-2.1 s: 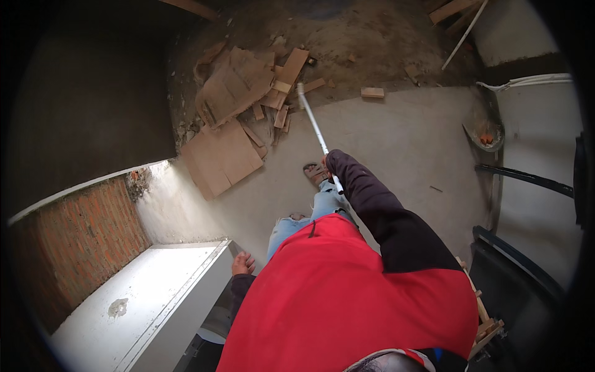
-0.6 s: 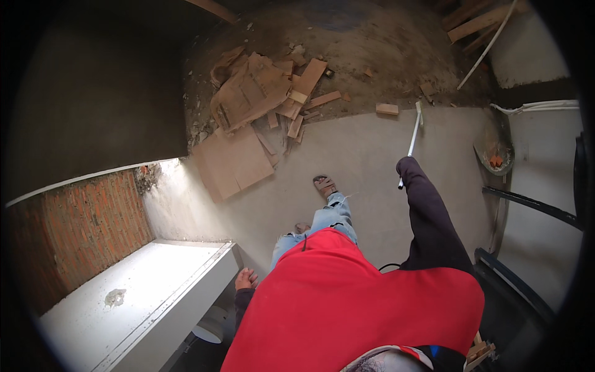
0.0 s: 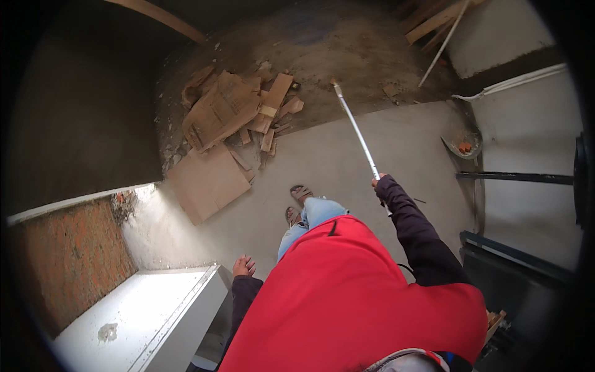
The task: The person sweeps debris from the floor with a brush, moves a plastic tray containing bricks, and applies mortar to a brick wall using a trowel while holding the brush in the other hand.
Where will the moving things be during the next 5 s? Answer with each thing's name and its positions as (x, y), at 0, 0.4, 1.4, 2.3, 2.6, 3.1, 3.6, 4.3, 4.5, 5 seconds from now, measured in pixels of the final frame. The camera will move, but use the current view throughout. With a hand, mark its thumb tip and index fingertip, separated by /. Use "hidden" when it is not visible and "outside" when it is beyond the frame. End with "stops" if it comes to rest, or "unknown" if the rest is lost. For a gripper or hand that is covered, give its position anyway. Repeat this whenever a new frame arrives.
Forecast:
broom with white handle and green bristles: (361, 139) (415, 127) (407, 91) (345, 78) (374, 72) (325, 94) (236, 188) (170, 261) (155, 261) (129, 267)
left hand: (243, 258)/(244, 256) (250, 238)/(251, 237) (304, 168)/(301, 173) (319, 198)/(315, 201) (324, 206)/(321, 207) (319, 227)/(315, 228) (301, 285)/(303, 282) (248, 320)/(251, 317) (231, 323)/(235, 320) (210, 307)/(214, 307)
right hand: (372, 184)/(374, 184) (416, 154)/(414, 158) (410, 113)/(409, 113) (366, 100)/(363, 100) (390, 96)/(387, 96) (361, 109)/(362, 109) (283, 180)/(288, 176) (179, 250)/(182, 251) (162, 255)/(165, 254) (134, 263)/(136, 264)

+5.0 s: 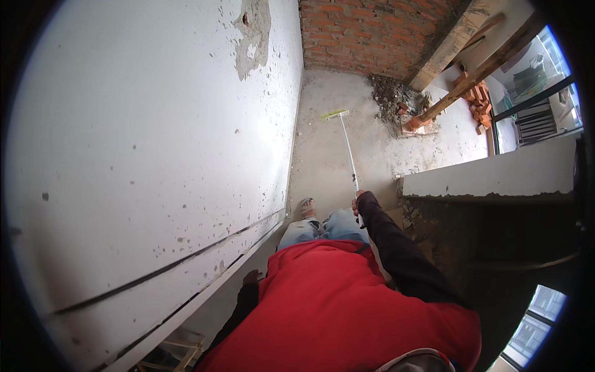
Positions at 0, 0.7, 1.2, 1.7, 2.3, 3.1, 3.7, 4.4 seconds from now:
broom with white handle and green bristles: (351, 160) (315, 78) (331, 94) (326, 115) (314, 128) (331, 179) (342, 191) (346, 180)
left hand: (259, 270)/(255, 265) (244, 263)/(243, 267) (249, 240)/(248, 246) (237, 254)/(236, 257) (192, 276)/(182, 273) (158, 320)/(154, 335) stops
right hand: (356, 184)/(354, 189) (308, 92)/(307, 97) (347, 130)/(348, 135) (343, 148)/(344, 152) (325, 161)/(326, 164) (348, 214)/(350, 216) (363, 232)/(364, 233) (362, 219)/(363, 220)

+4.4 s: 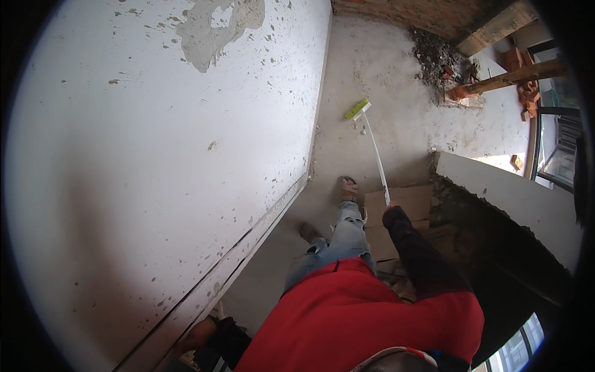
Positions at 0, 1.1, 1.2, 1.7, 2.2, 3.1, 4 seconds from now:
broom with white handle and green bristles: (377, 156) (397, 206) (389, 196) (337, 174) (352, 199) (352, 228) (347, 239)
left hand: (170, 330)/(167, 342) (174, 330)/(157, 321) (181, 328)/(163, 323) (174, 344)/(152, 330) (179, 351)/(148, 335) (182, 349)/(150, 340) (183, 351)/(151, 340)
right hand: (389, 204)/(389, 204) (398, 255)/(398, 256) (388, 250)/(385, 253) (337, 208)/(336, 209) (359, 242)/(359, 240) (365, 263)/(367, 260) (363, 274)/(363, 270)

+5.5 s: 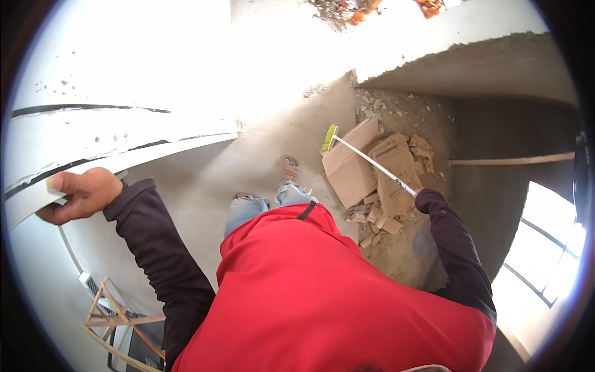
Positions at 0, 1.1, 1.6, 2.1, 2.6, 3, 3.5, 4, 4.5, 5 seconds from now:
broom with white handle and green bristles: (374, 164) (348, 188) (297, 149) (360, 161) (296, 99) (351, 129) (324, 77) (359, 97) (356, 119) (360, 107)
flat rectangular cardboard sheet: (351, 165) (366, 171) stops
left hand: (59, 181)/(41, 196) (65, 171)/(40, 195) (60, 178)/(42, 197) (58, 185)/(40, 200) (55, 181)/(40, 204) (71, 213)/(57, 220) (129, 211)/(127, 213) (227, 162)/(222, 166) (228, 183)/(225, 189) (204, 195)/(207, 197)
right hand: (415, 197)/(417, 197) (345, 242)/(345, 243) (326, 190)/(327, 190) (378, 215)/(378, 216) (327, 142)/(328, 143) (374, 181)/(375, 181) (355, 119)/(355, 120) (386, 150)/(386, 151) (365, 171)/(368, 173) (371, 145)/(372, 147)

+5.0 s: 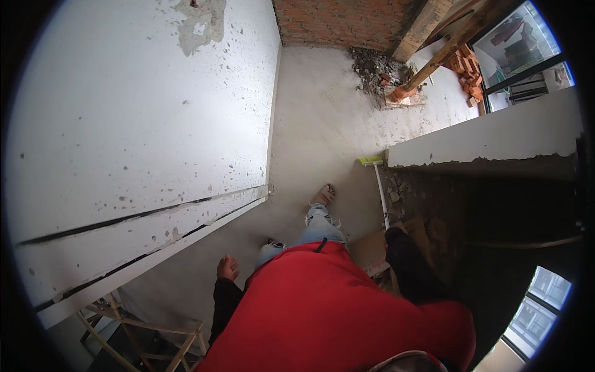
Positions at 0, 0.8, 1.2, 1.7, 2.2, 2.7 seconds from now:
broom with white handle and green bristles: (382, 195) (286, 248) (201, 248) (107, 253) (121, 259) (123, 253)
left hand: (228, 257)/(230, 257) (226, 309)/(231, 308) (204, 312)/(209, 312) (122, 255)/(128, 255) (122, 252)/(123, 252) (122, 248)/(123, 250)
right hand: (386, 233)/(386, 235) (315, 259)/(317, 258) (205, 246)/(207, 246) (113, 256)/(114, 251) (134, 206)/(135, 202) (131, 200)/(131, 197)

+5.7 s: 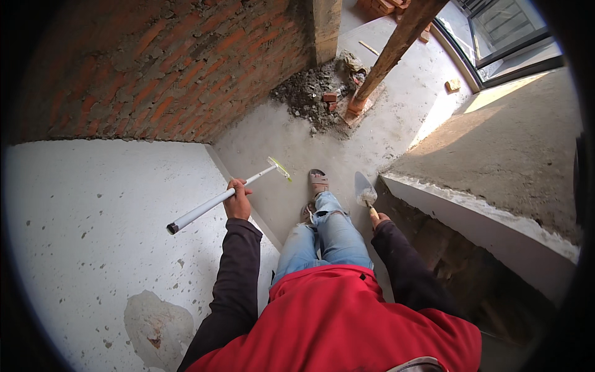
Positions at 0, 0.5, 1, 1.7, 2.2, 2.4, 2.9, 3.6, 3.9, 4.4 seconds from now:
broom with white handle and green bristles: (226, 194) (242, 126) (236, 122) (233, 116) (240, 82) (237, 92) (235, 89) (237, 83) (236, 81) (231, 79)
metal trowel with wooden handle: (367, 195) (342, 158) (315, 122) (312, 113) (334, 135) (335, 150) (358, 199) (356, 194) (348, 127) (343, 103)
clump of mortar debris: hidden hidden hidden (306, 104) (332, 123) (335, 138) (364, 192) hidden hidden hidden
left hand: (234, 182)/(243, 186) (230, 125)/(238, 131) (223, 117)/(229, 119) (229, 107)/(230, 110) (234, 69)/(227, 58) (220, 69)/(212, 59) (212, 63)/(206, 55) (225, 67)/(218, 57) (228, 68)/(223, 58) (224, 67)/(217, 56)
right hand: (372, 212)/(374, 217) (344, 168)/(346, 173) (320, 122)/(323, 127) (310, 117)/(314, 119) (333, 142)/(336, 144) (336, 161)/(338, 164) (352, 205)/(347, 207) (352, 208)/(353, 212) (347, 148)/(352, 148) (335, 118)/(341, 116)

